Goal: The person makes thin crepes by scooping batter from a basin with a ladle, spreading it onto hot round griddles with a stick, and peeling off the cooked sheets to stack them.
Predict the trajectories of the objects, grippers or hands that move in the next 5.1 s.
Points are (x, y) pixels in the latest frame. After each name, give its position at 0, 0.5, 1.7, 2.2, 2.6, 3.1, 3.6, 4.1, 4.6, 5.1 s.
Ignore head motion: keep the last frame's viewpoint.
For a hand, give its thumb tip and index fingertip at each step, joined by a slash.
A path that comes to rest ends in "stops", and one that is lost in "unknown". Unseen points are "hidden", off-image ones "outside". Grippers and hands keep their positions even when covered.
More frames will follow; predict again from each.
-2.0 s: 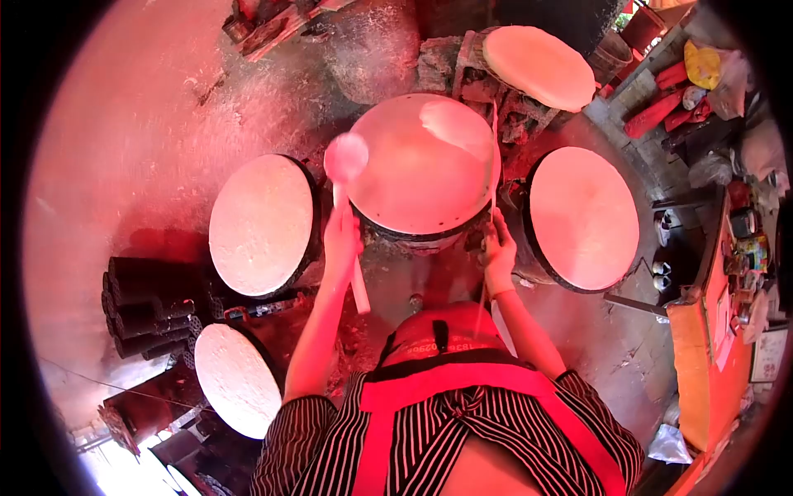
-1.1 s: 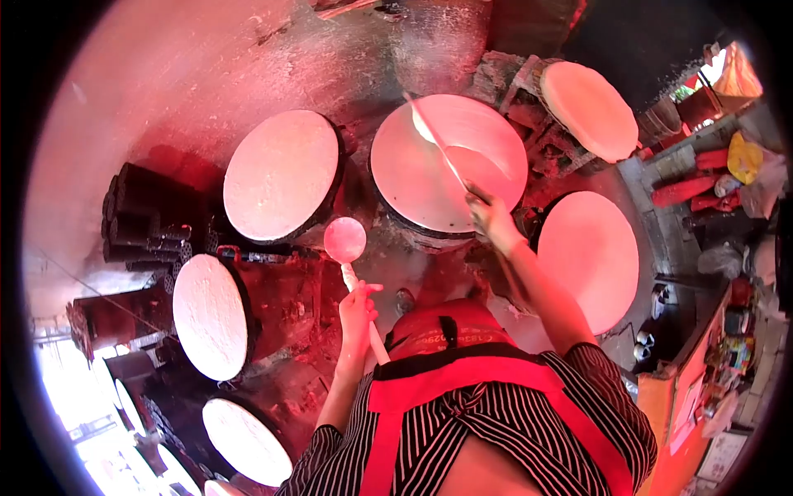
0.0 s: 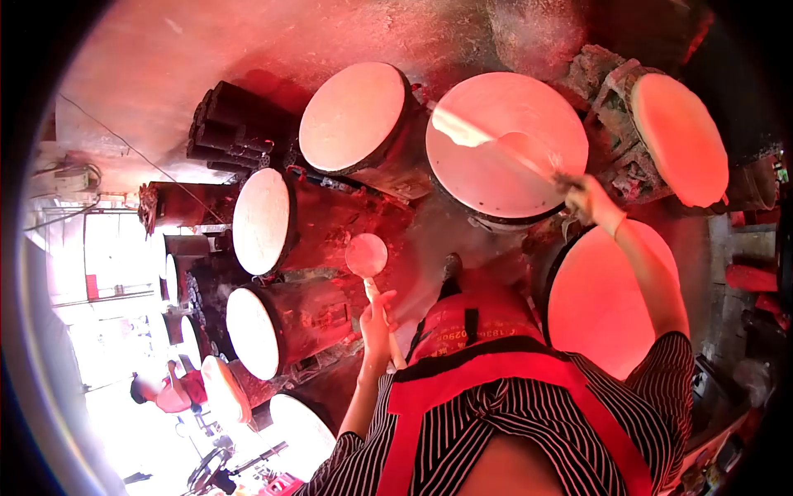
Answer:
metal ladle with pale handle: (372, 288) (368, 271) (298, 280) (317, 283) (351, 288) (395, 291) (379, 270) (391, 267) (390, 267) (453, 195)
long flat wooden spreading stick: (527, 164) (558, 187) (438, 222) (448, 243) (469, 241) (539, 235) (523, 236) (496, 213) (523, 217) (474, 249)
left hand: (376, 295)/(394, 295) (370, 279)/(386, 280) (302, 291)/(312, 292) (321, 297)/(333, 298) (346, 297)/(366, 305) (401, 303)/(416, 306) (375, 279)/(392, 285) (387, 276)/(397, 281) (393, 278)/(398, 279) (456, 195)/(454, 201)
right hand: (563, 192)/(548, 174) (563, 223)/(559, 210) (432, 228)/(442, 218) (446, 251)/(454, 240) (473, 271)/(475, 256) (541, 260)/(543, 247) (511, 249)/(527, 235) (493, 236)/(506, 222) (518, 234)/(527, 224) (476, 274)/(480, 261)

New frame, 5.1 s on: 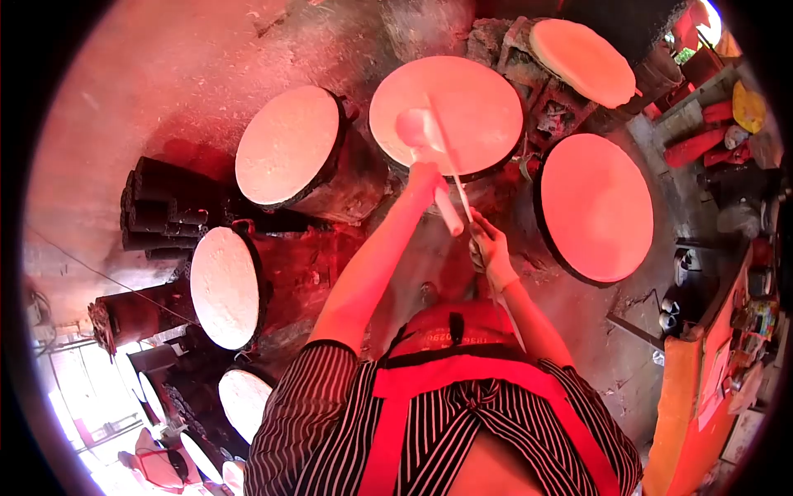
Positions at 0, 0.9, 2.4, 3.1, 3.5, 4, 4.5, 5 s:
metal ladle with pale handle: (428, 161) (361, 291) (551, 294) (567, 281) (550, 282) (549, 408) outside (513, 490)
long flat wooden spreading stick: (465, 205) (456, 235) (643, 146) (732, 106) (630, 121) (566, 215) outside outside
thin round crepe: (596, 207) (596, 207) (596, 207) (644, 148) (666, 114) (672, 154) stops
left hand: (431, 160)/(430, 166) (364, 292)/(368, 297) (549, 303)/(558, 300) (570, 294)/(570, 287) (553, 298)/(555, 291) (549, 414)/(558, 405) outside (518, 489)/(509, 489)
right hand: (477, 226)/(474, 215) (485, 283)/(489, 255) (650, 171)/(648, 170) (739, 121)/(739, 108) (652, 141)/(653, 134) (594, 245)/(591, 240) (510, 477)/(502, 474) outside

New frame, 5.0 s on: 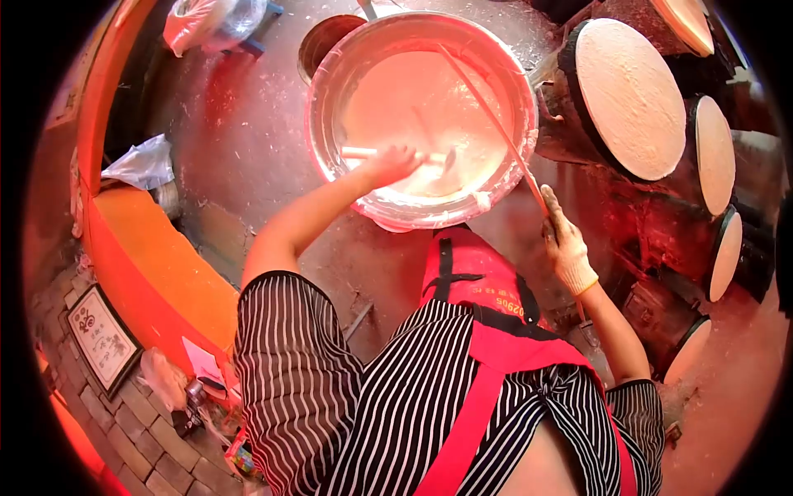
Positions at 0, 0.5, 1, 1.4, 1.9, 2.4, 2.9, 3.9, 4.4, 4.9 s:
metal ladle with pale handle: (409, 157) (479, 154) (316, 245) (409, 166) (549, 468) (516, 478) outside (599, 401) (579, 409) (544, 423)
long flat wooden spreading stick: (523, 167) (513, 197) (556, 257) (557, 265) (527, 454) (479, 479) (495, 457) (522, 449) (527, 450) (517, 455)
left hand: (406, 166)/(418, 156) (481, 157)/(488, 163) (358, 271)/(363, 267) (413, 182)/(403, 189) (538, 469)/(540, 461) (512, 477)/(519, 477) outside (579, 403)/(576, 402) (562, 411)/(559, 411) (524, 426)/(523, 425)
right hand: (545, 218)/(545, 185) (529, 252)/(531, 219) (567, 325)/(586, 325) (522, 331)/(545, 334) (472, 461)/(483, 459) (463, 476)/(471, 477) (485, 448)/(487, 457) (522, 452)/(522, 449) (517, 451)/(520, 448) (505, 458)/(512, 454)

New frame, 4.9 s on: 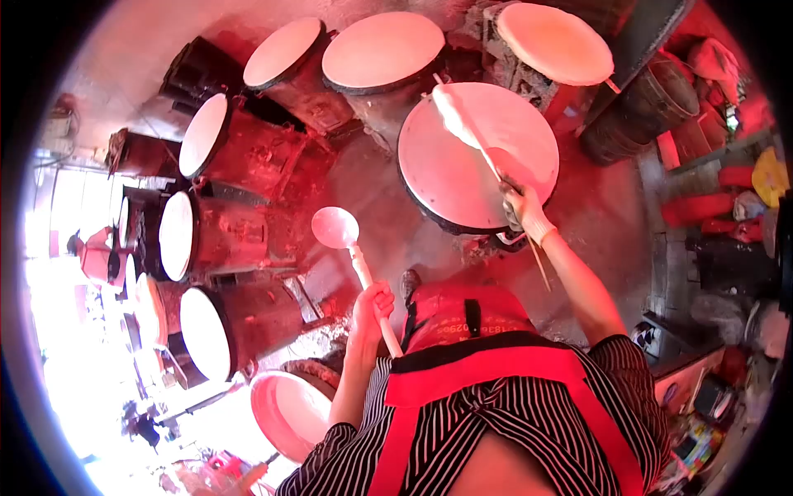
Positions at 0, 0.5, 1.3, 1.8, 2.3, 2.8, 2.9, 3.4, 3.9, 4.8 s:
metal ladle with pale handle: (359, 264) (351, 292) (336, 264) (271, 302) (258, 314) (295, 306) (304, 301) (345, 294) (366, 303) (383, 283)
long flat wooden spreading stick: (493, 170) (505, 168) (516, 232) (382, 190) (402, 233) (406, 243) (441, 254) (503, 258) (549, 229) (506, 226)
left hand: (383, 284)/(379, 291) (379, 299)/(386, 309) (358, 285)/(357, 292) (289, 319)/(290, 319) (276, 325)/(279, 326) (315, 324)/(321, 320) (324, 322)/(329, 321) (368, 314)/(373, 316) (396, 316)/(403, 311) (386, 297)/(391, 301)
right hand: (508, 189)/(501, 176) (529, 184)/(517, 172) (547, 269)/(537, 250) (383, 204)/(388, 191) (392, 246)/(406, 234) (408, 257)/(413, 240) (441, 273)/(445, 258) (505, 279)/(503, 266) (553, 249)/(552, 233) (506, 243)/(508, 231)

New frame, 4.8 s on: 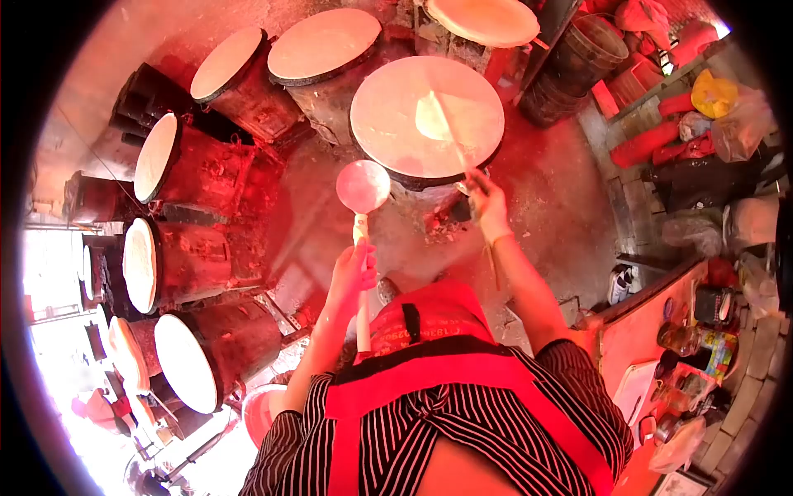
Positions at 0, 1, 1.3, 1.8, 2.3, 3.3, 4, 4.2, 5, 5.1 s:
metal ladle with pale handle: (361, 232) (392, 177) (372, 209) (352, 238) (229, 226) (137, 334) (137, 352) (142, 377) (112, 331) (103, 302)
long flat wooden spreading stick: (467, 167) (487, 183) (504, 201) (511, 203) (346, 175) (143, 276) (70, 304) (95, 319) (100, 292) (101, 275)
thin round crepe: (140, 264) (140, 264) (140, 264) (140, 264) (140, 264) (140, 264) (105, 336) (120, 359) (128, 355) (128, 355)
left hand: (366, 244)/(372, 250) (399, 175)/(397, 183) (376, 215)/(374, 222) (351, 239)/(355, 247) (229, 226)/(237, 225) (138, 332)/(138, 327) (136, 348)/(138, 344) (141, 374)/(142, 370) (112, 327)/(116, 331) (105, 301)/(106, 309)
right hand: (471, 183)/(470, 173) (493, 199)/(490, 193) (501, 233)/(503, 216) (537, 255)/(535, 229) (381, 221)/(382, 198) (140, 250)/(134, 254) (71, 318)/(72, 316) (98, 326)/(99, 323) (104, 259)/(103, 265) (105, 235)/(100, 246)

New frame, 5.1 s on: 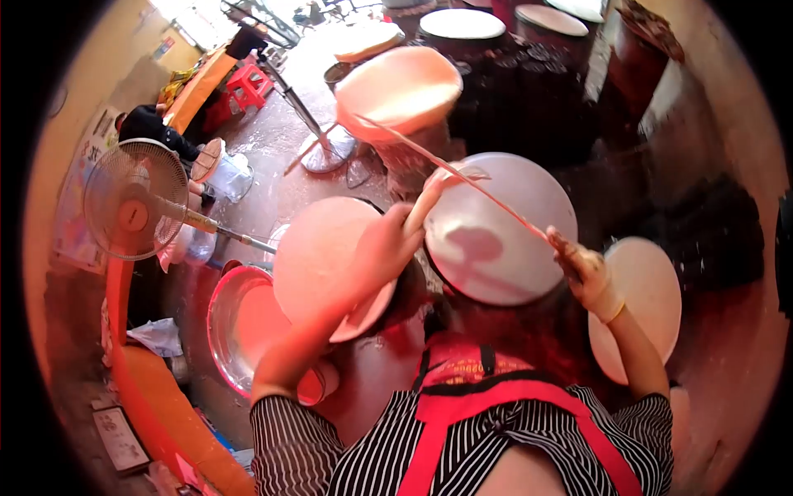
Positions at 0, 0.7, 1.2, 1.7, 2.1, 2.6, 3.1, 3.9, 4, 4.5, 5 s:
metal ladle with pale handle: (421, 211) (549, 188) (425, 274) (383, 327) (391, 346) (423, 385) (428, 399) (357, 372) (336, 382) (310, 400) (347, 401)
long flat wooden spreading stick: (496, 201) (569, 266) (527, 245) (522, 256) (560, 255) (563, 253) (548, 223) (518, 360) (472, 312) (456, 321) (479, 335)
left hand: (415, 231)/(407, 211) (545, 207)/(541, 201) (431, 278)/(430, 263) (367, 328)/(389, 351) (392, 347)/(412, 353) (413, 385)/(434, 378) (409, 406)/(437, 395) (345, 374)/(371, 381) (334, 389)/(350, 391) (299, 402)/(322, 408) (341, 408)/(361, 411)
right hand: (566, 261)/(555, 234) (564, 288)/(572, 271) (521, 251)/(523, 244) (521, 265)/(527, 250) (554, 266)/(553, 251) (561, 257)/(553, 248) (555, 235)/(547, 230) (508, 376)/(512, 356) (460, 344)/(465, 328) (458, 325)/(460, 315) (476, 339)/(484, 320)

